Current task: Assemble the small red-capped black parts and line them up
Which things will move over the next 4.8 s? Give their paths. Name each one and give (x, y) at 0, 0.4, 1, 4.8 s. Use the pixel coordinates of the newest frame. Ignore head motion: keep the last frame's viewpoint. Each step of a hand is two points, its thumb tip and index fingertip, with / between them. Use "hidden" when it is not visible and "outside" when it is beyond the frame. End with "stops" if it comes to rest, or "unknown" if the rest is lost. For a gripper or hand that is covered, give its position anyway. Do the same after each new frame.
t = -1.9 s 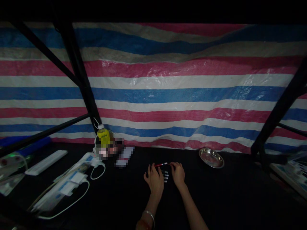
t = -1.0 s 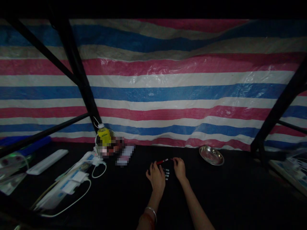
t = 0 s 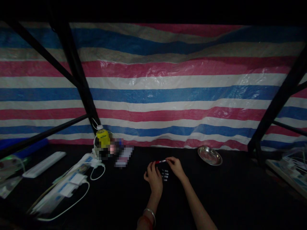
left hand: (155, 169)/(155, 162) (158, 167)/(158, 163) (155, 161)/(158, 164) unknown
right hand: (167, 159)/(165, 160) (161, 160)/(159, 156) (169, 155)/(167, 154) unknown

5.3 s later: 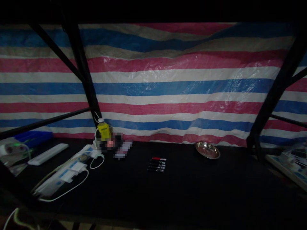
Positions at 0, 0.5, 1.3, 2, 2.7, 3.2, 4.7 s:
black pen: (155, 170) (155, 170) (157, 169) (171, 156) (165, 149) (158, 151) (153, 170)

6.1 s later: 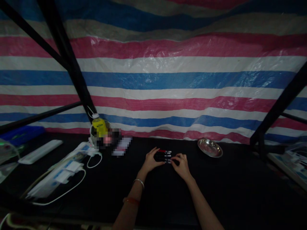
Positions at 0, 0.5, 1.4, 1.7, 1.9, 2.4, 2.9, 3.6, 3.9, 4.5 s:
black pen: (164, 162) (163, 171) stops
black pen: (164, 160) (164, 160) (162, 163) (164, 162) (164, 161) (180, 155) (171, 155) (165, 156) (165, 157) (165, 161)
left hand: (164, 163)/(160, 149) (160, 156)/(160, 150) (156, 152)/(156, 151) (156, 151)/(156, 151) (156, 151)/(155, 151) (154, 150)/(153, 150) (160, 157)/(157, 148) (160, 156)/(160, 155) (160, 155)/(160, 157) (162, 157)/(160, 162)
right hand: (171, 160)/(171, 158) (171, 160)/(170, 158) (172, 160)/(171, 160) (172, 158)/(171, 159) (172, 157)/(171, 158) (181, 153)/(180, 152) (175, 155)/(175, 154) (173, 158)/(172, 155) (173, 157)/(171, 155) (185, 153)/(182, 154)

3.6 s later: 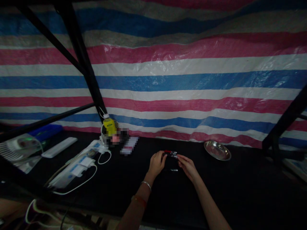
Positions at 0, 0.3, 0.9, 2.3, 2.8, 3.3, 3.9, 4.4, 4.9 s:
black pen: (170, 170) (170, 170) (170, 170) (169, 165) stops
black pen: (171, 155) (170, 157) (170, 160) (171, 162) (170, 161) stops
left hand: (165, 156)/(166, 155) (165, 155)/(166, 157) (167, 157)/(166, 162) (173, 166)/(170, 162) (172, 164)/(167, 162) (173, 165)/(166, 162) (164, 153)/(163, 152) stops
right hand: (178, 158)/(177, 156) (178, 158)/(177, 156) (190, 154)/(188, 155) (189, 158)/(186, 155) (183, 158)/(185, 157) (185, 159)/(185, 157) (181, 158)/(180, 155) (178, 161)/(174, 156) (177, 160)/(176, 159)

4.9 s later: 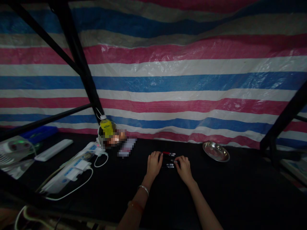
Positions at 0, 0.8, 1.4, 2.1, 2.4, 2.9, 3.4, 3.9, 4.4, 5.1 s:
black pen: (169, 160) (184, 151) (172, 158) (168, 159) (166, 156) (165, 156) (167, 157) (167, 160) (164, 156) (164, 158)
left hand: (162, 155)/(162, 155) (162, 155)/(162, 149) (167, 160)/(164, 150) (164, 158)/(166, 158) (162, 155)/(164, 155) (162, 155)/(163, 155) (162, 157)/(164, 155) (162, 159)/(165, 157) (161, 154)/(162, 155) (163, 156)/(163, 157)
right hand: (176, 162)/(175, 161) (186, 153)/(183, 154) (176, 158)/(176, 161) (174, 161)/(173, 159) (180, 157)/(177, 157) (184, 159)/(183, 156) (179, 158)/(178, 156) (174, 161)/(172, 161) (180, 159)/(178, 158) (180, 163)/(178, 160)

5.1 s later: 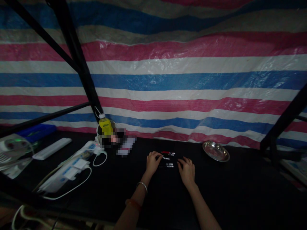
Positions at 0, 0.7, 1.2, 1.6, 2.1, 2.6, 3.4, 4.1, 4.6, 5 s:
black pen: (168, 155) (168, 155) (168, 155) (167, 156) (175, 153) (167, 154) (166, 154) (165, 156) stops
left hand: (162, 156)/(162, 156) (165, 158)/(163, 159) (163, 154)/(161, 157) (155, 151)/(156, 152) (158, 152)/(157, 148) (162, 156)/(159, 148) (159, 154)/(161, 152) (161, 154)/(161, 154) (161, 156)/(161, 155) (159, 158)/(162, 155)
right hand: (180, 162)/(178, 160) (179, 161)/(176, 159) (177, 158)/(175, 154) (173, 157)/(172, 156) (176, 153)/(175, 152) (172, 156)/(170, 155) (174, 155)/(172, 153) (182, 152)/(181, 152) (179, 157)/(176, 157) (179, 158)/(177, 156)

